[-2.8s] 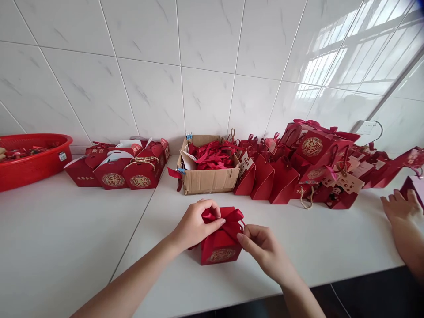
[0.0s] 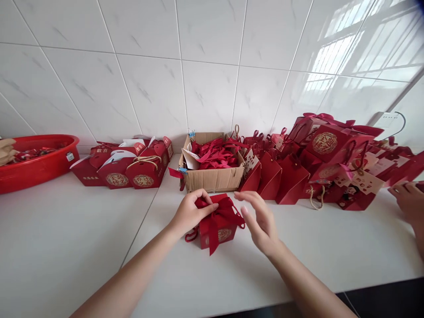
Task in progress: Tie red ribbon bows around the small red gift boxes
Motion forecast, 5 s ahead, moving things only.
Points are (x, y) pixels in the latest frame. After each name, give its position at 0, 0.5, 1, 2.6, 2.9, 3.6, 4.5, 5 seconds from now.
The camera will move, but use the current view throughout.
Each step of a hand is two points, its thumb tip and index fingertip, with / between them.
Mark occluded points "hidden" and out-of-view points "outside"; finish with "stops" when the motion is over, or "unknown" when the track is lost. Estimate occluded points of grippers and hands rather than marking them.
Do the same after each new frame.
red gift box with ribbon bow: (217, 223) (219, 228) (219, 228) (337, 101) (337, 103) (341, 106) stops
red gift box with gold rope handles: (146, 170) (146, 170) (146, 170) (146, 170) (146, 170) (146, 170) (185, 195) (215, 213)
left hand: (220, 204)/(210, 207) (223, 212)/(215, 211) (221, 209)/(215, 204) (223, 207)/(220, 215) (222, 207)/(220, 215) (159, 173)/(154, 162) unknown
right hand: (242, 212)/(232, 198) (230, 198)/(230, 201) (239, 199)/(233, 193) (320, 115)/(380, 85) (332, 121)/(385, 88) (208, 243)/(194, 231) (209, 243)/(198, 232) (225, 195)/(220, 196)

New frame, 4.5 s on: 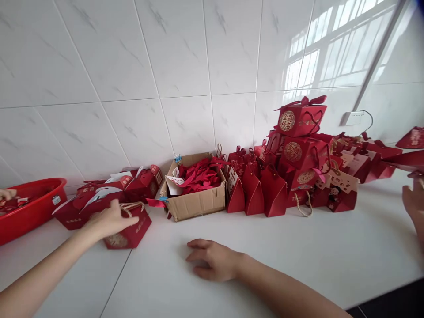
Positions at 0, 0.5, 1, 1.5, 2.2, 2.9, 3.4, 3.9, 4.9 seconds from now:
red gift box with ribbon bow: (299, 119) (299, 119) (299, 119) (299, 119) (299, 119) (299, 119) (295, 119) (290, 98) (282, 118)
red gift box with gold rope handles: (169, 226) (196, 241) (209, 237) (207, 243) (208, 240) (208, 243) (209, 240) stops
right hand: (196, 277)/(185, 265) (208, 219)/(205, 220) (219, 208)/(220, 211) (217, 210)/(214, 204) (214, 232)/(210, 222) (225, 212)/(222, 219) (287, 116)/(314, 88) (283, 98)/(309, 81) (277, 118)/(293, 102)

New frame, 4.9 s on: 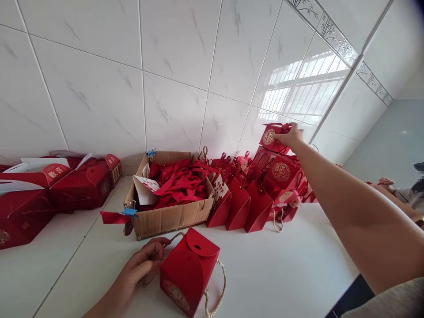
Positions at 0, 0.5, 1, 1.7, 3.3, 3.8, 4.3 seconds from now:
red gift box with gold rope handles: (189, 270) (190, 270) (191, 273) (192, 280) (171, 277) (167, 303) (164, 308)
red satin ribbon: hidden hidden hidden hidden (243, 264) (236, 310) (228, 310)
left hand: (161, 262)/(155, 266) (155, 268)/(158, 264) (164, 254)/(158, 265) (169, 268)/(149, 280) (151, 301)/(169, 285) (149, 310)/(162, 305) (154, 311)/(173, 288)
right hand: (271, 137)/(286, 126) (271, 135)/(289, 122) (269, 114)/(294, 93) (191, 202)/(191, 205) (240, 259)/(259, 267) (205, 273)/(227, 258) (195, 297)/(223, 285)

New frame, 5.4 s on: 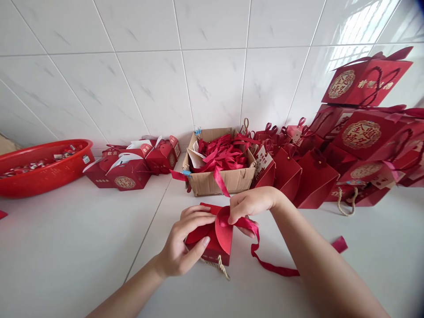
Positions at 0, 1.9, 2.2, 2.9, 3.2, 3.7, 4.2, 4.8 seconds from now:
red satin ribbon: (256, 247) hidden hidden (212, 222) (208, 221) (213, 218) (203, 218) (204, 216)
left hand: (205, 239)/(217, 222) (205, 230)/(205, 217) (200, 226)/(199, 219) (187, 216)/(187, 208) (187, 216)/(188, 208) (183, 201)/(176, 215) (149, 194)/(149, 194) (151, 192)/(148, 194)

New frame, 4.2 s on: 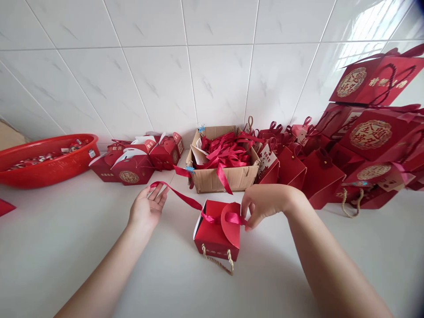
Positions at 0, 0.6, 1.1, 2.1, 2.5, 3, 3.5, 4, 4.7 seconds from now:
red satin ribbon: (205, 215) (207, 213) (208, 209) (205, 215) (200, 194) (199, 189) (205, 174) (204, 154) (221, 157)
left hand: (153, 190)/(153, 190) (154, 188)/(151, 189) (153, 186)/(150, 190) (136, 152)/(134, 161) (181, 121)/(182, 129) (172, 113)/(177, 125) (185, 115)/(192, 125) (209, 132)/(203, 115) (230, 139)/(219, 126)
right hand: (250, 230)/(248, 225) (264, 210)/(280, 207) (278, 209)/(298, 212) (299, 181)/(293, 181) (300, 157)/(282, 149) (277, 159)/(271, 139) (273, 146)/(265, 139) (239, 141)/(227, 142) (236, 143)/(223, 142)

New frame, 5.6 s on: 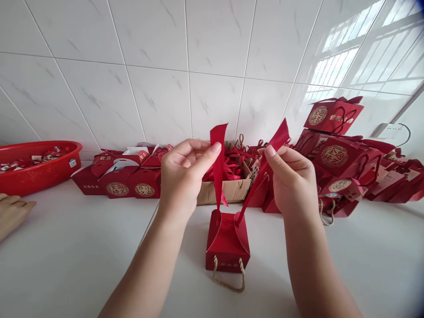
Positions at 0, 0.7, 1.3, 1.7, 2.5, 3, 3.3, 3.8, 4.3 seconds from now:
red gift box with gold rope handles: (227, 242) (225, 239) (227, 233) stops
right hand: (268, 150)/(264, 160) (277, 146)/(273, 159) (276, 145)/(271, 157) (276, 145)/(268, 154) (280, 144)/(275, 159) (272, 147)/(265, 158) (268, 148)/(260, 157) (274, 146)/(264, 155) (275, 145)/(265, 152)

